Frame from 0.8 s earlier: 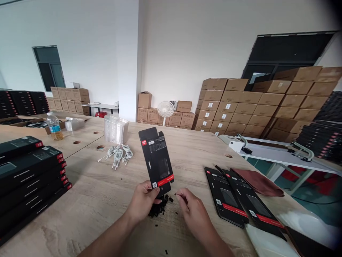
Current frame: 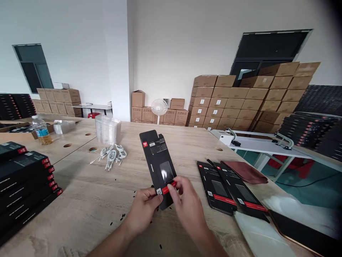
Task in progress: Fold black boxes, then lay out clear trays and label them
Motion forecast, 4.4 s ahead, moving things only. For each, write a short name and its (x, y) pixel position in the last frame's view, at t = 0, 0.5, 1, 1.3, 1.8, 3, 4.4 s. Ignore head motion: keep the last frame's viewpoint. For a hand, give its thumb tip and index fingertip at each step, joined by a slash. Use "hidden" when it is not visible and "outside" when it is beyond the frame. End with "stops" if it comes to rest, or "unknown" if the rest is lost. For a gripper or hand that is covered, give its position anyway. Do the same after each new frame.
black box with red stripe: (159, 167) (150, 205) (153, 216) (164, 214) (152, 199) (159, 222) (158, 223)
left hand: (165, 195)/(170, 199) (148, 179)/(166, 189) (158, 193)/(171, 203) (156, 187)/(181, 223) (152, 177)/(157, 183) (159, 189)/(160, 186) (159, 192)/(161, 185)
right hand: (172, 184)/(173, 180) (166, 195)/(170, 202) (183, 183)/(179, 182) (174, 193)/(165, 196) (160, 199)/(155, 202) (172, 187)/(168, 194) (175, 193)/(164, 186)

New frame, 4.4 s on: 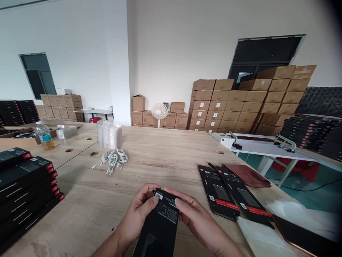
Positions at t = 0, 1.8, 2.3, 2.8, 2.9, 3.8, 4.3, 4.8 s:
black box with red stripe: (159, 228) outside outside (22, 161) stops
black box with red stripe: (217, 191) (217, 191) (217, 191) (170, 170) (155, 175) (136, 161) (144, 160) (143, 162)
left hand: (159, 196)/(161, 190) outside outside (140, 218)/(141, 187) (165, 199)/(167, 182) (139, 183)/(141, 182) (151, 183)/(153, 182) (153, 184)/(155, 185)

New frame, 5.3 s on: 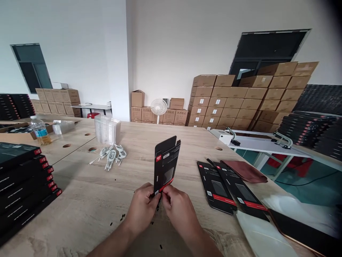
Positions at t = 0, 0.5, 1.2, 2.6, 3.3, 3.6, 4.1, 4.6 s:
black box with red stripe: (166, 166) (153, 166) (156, 163) (155, 214) (171, 218) (150, 200) (155, 216) (157, 226)
left hand: (162, 190)/(167, 195) (165, 191)/(167, 190) (158, 187)/(160, 186) (158, 197)/(170, 204) (167, 203)/(171, 216) (148, 176)/(150, 183) (154, 185)/(152, 174) (159, 193)/(161, 192)
right hand: (166, 193)/(162, 198) (174, 182)/(174, 185) (170, 201)/(171, 206) (171, 190)/(170, 181) (176, 189)/(169, 188) (157, 208)/(151, 207) (166, 194)/(167, 176) (173, 186)/(168, 181)

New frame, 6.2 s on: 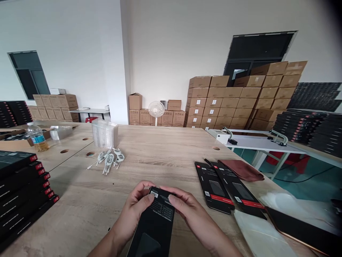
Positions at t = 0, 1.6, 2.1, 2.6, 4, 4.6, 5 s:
black box with red stripe: (154, 228) outside outside stops
black box with red stripe: (213, 186) (213, 186) (213, 186) hidden (142, 159) (147, 161) (154, 161)
left hand: (155, 195)/(156, 190) outside outside (43, 167)/(48, 145) (145, 184)/(149, 181) (153, 185)/(157, 183) (156, 185)/(159, 183)

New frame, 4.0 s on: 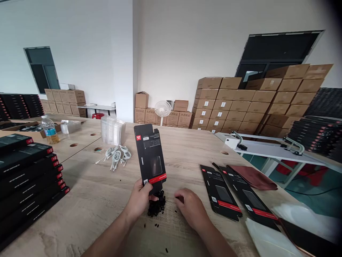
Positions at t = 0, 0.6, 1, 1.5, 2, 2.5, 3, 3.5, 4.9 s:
black box with red stripe: (151, 158) (156, 161) (163, 162) (175, 166) (170, 162) (171, 168) (170, 168) (155, 205) (159, 214)
left hand: (154, 184)/(158, 181) (162, 186)/(165, 184) (165, 187)/(168, 184) (170, 190)/(176, 200) (169, 189)/(177, 193) (167, 187)/(175, 188) (161, 182)/(169, 184) (150, 177)/(169, 183) (159, 181)/(161, 189)
right hand: (179, 199)/(175, 198) (174, 189)/(173, 193) (170, 190)/(170, 194) (169, 194)/(168, 199) (172, 191)/(170, 193) (178, 194)/(175, 196) (170, 214)/(173, 215) (164, 217)/(165, 226) (164, 209)/(156, 206)

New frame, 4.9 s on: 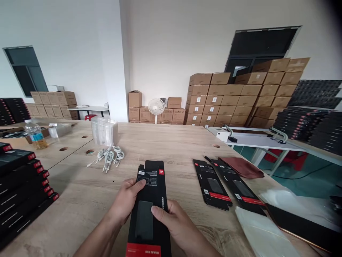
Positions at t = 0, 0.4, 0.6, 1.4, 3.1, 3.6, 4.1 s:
black box with red stripe: (150, 211) (154, 216) (154, 217) (158, 228) (1, 177) outside outside
black box with red stripe: (212, 183) (212, 183) (212, 183) (212, 183) (212, 183) (212, 183) (203, 180)
left hand: (149, 177)/(152, 185) (153, 183)/(147, 169) (153, 182)/(153, 174) (162, 199)/(165, 195) outside outside (59, 196)/(71, 174)
right hand: (154, 204)/(148, 202) (165, 195)/(167, 174) (163, 197)/(163, 178) (173, 186)/(172, 195) unknown

